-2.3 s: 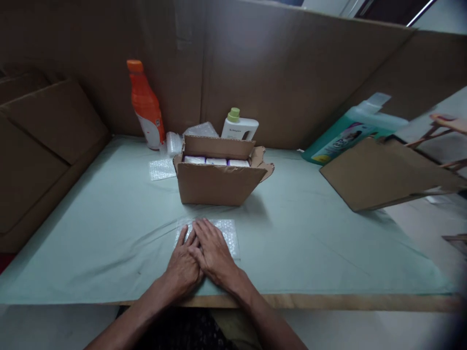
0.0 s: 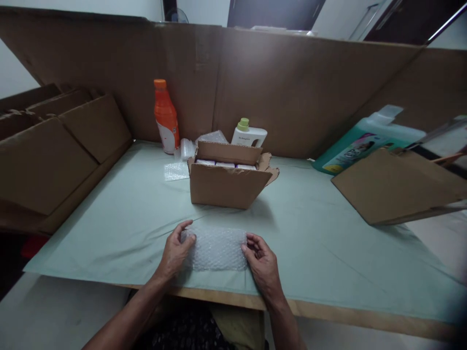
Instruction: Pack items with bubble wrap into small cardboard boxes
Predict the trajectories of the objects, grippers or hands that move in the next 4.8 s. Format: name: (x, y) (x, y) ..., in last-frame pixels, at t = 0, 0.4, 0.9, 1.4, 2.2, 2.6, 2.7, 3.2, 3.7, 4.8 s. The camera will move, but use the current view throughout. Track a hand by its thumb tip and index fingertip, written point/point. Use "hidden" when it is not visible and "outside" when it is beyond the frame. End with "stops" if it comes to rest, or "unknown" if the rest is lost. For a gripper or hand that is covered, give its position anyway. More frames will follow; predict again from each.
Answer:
flat folded bubble wrap sheet: (216, 250) (215, 249) (216, 250) (212, 254) (220, 248) (222, 243) (224, 243) (233, 217) (233, 166) (229, 161)
left hand: (194, 235)/(191, 221) (190, 243)/(186, 218) (192, 235)/(191, 241) (191, 240)/(190, 233) (194, 239)/(185, 220) (196, 243)/(193, 232) (197, 244)/(198, 241) (195, 219)/(208, 220) (204, 166)/(209, 172) (201, 146)/(202, 147)
right hand: (243, 244)/(244, 236) (241, 240)/(241, 238) (242, 241)/(243, 237) (239, 241)/(239, 232) (250, 244)/(250, 243) (251, 242)/(254, 242) (251, 244)/(254, 240) (272, 232)/(263, 225) (259, 167)/(257, 173) (284, 155)/(276, 160)

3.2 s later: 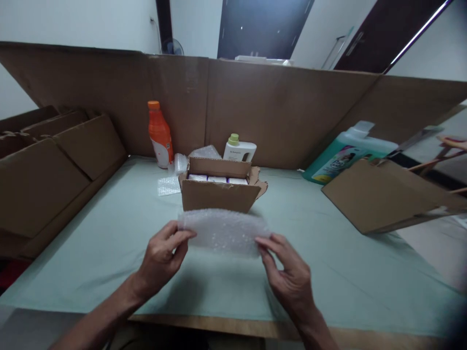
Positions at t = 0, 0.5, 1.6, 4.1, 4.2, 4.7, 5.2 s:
cardboard box with white and purple packs: (219, 189) (219, 189) (219, 189) outside outside outside (406, 241)
flat folded bubble wrap sheet: (223, 232) (222, 180) (218, 176) hidden hidden hidden hidden
left hand: (185, 236)/(198, 236) (195, 180)/(199, 186) (190, 163)/(192, 163) (435, 309)/(408, 256) (451, 326)/(418, 267) (405, 346)/(407, 307) (251, 318)/(262, 303)
right hand: (262, 247)/(252, 240) (248, 180)/(246, 187) (269, 170)/(263, 174) outside outside outside (255, 270)/(248, 257)

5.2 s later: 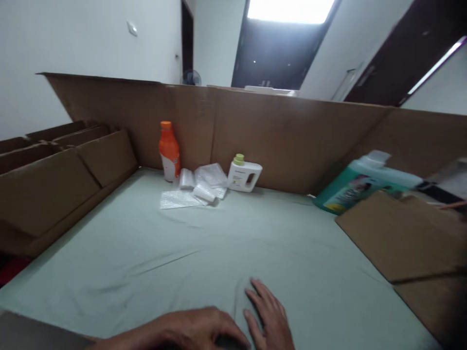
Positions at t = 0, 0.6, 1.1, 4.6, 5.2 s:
cardboard box with red snack bags: (45, 190) (45, 190) (62, 200) (192, 231) (188, 217)
long bubble wrap strip: (204, 193) (204, 193) (204, 193) (248, 206) (257, 224)
left hand: outside (12, 186)/outside outside/(6, 212) (166, 243)/(165, 240) (169, 240)/(165, 229)
right hand: (252, 308)/(246, 291) (172, 253)/(166, 243) (171, 253)/(167, 242) (255, 209)/(254, 223) (227, 247)/(223, 233)

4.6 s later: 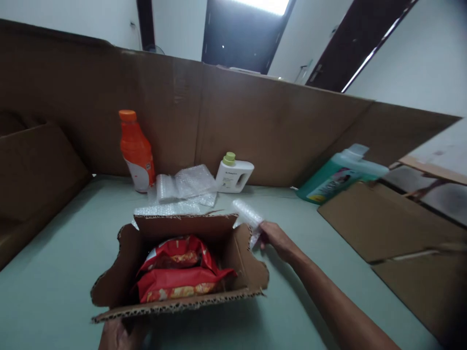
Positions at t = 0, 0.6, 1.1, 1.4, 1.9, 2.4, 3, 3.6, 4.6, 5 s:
cardboard box with red snack bags: (182, 267) (178, 259) (197, 240) (197, 240) (197, 240) (197, 240) (197, 240) (203, 228) (203, 214) (203, 214)
long bubble wrap strip: (248, 218) (263, 241) (266, 236) (298, 247) outside outside outside outside outside outside
left hand: (147, 298)/(144, 284) (152, 293)/(142, 271) (163, 281)/(146, 251) (171, 341)/(164, 300) outside/(210, 335) outside/(175, 343) outside (168, 260)/(162, 231) (184, 267)/(187, 241) (181, 265)/(185, 241)
right hand: (255, 219)/(253, 234) (233, 281)/(224, 261) (276, 251)/(269, 227) (309, 245)/(295, 236) (286, 332)/(257, 310) outside (232, 286)/(228, 277) (227, 252)/(229, 234) (214, 259)/(208, 239) outside

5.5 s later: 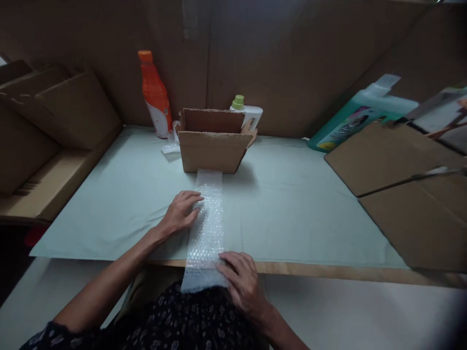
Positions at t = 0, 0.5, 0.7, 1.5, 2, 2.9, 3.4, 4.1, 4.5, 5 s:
cardboard box with red snack bags: (214, 144) (214, 144) (214, 144) (214, 144) (214, 144) (214, 144) (214, 144) (214, 144) (216, 143) (211, 170)
long bubble wrap strip: (206, 231) (208, 217) (208, 216) (210, 213) (208, 217) (206, 219) (203, 231) (213, 231) (228, 226) (270, 149)
left hand: (196, 209)/(204, 201) (193, 241)/(196, 223) (192, 242)/(196, 224) (196, 233)/(200, 220) (196, 231)/(200, 221) (198, 226)/(196, 213) (199, 231)/(201, 228) (192, 216)/(188, 203) (200, 139)/(205, 139) (191, 181)/(203, 189)
right hand: (229, 271)/(215, 265) (222, 247)/(223, 231) (219, 259)/(213, 246) (217, 247)/(210, 238) (218, 241)/(217, 228) (213, 241)/(209, 229) (212, 235)/(207, 230) (220, 232)/(219, 228) (238, 223)/(234, 221) (282, 146)/(277, 142)

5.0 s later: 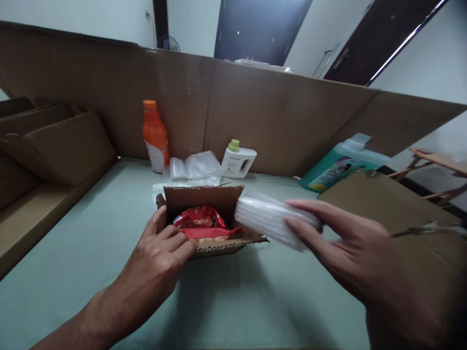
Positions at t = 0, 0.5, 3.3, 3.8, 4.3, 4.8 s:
cardboard box with red snack bags: (207, 224) (202, 224) (216, 230) (193, 239) (282, 223) (348, 213)
long bubble wrap strip: (274, 220) (232, 213) (251, 235) (251, 235) (251, 235) hidden
left hand: (183, 244)/(196, 251) (180, 257)/(198, 250) (178, 252)/(168, 230) (159, 267)/(152, 251) (263, 227)/(252, 210) (332, 243)/(319, 215)
right hand: (287, 217)/(279, 207) (234, 209)/(233, 210) (238, 262)/(238, 248) (227, 291)/(243, 232) (299, 261)/(321, 236) (344, 235)/(396, 236)

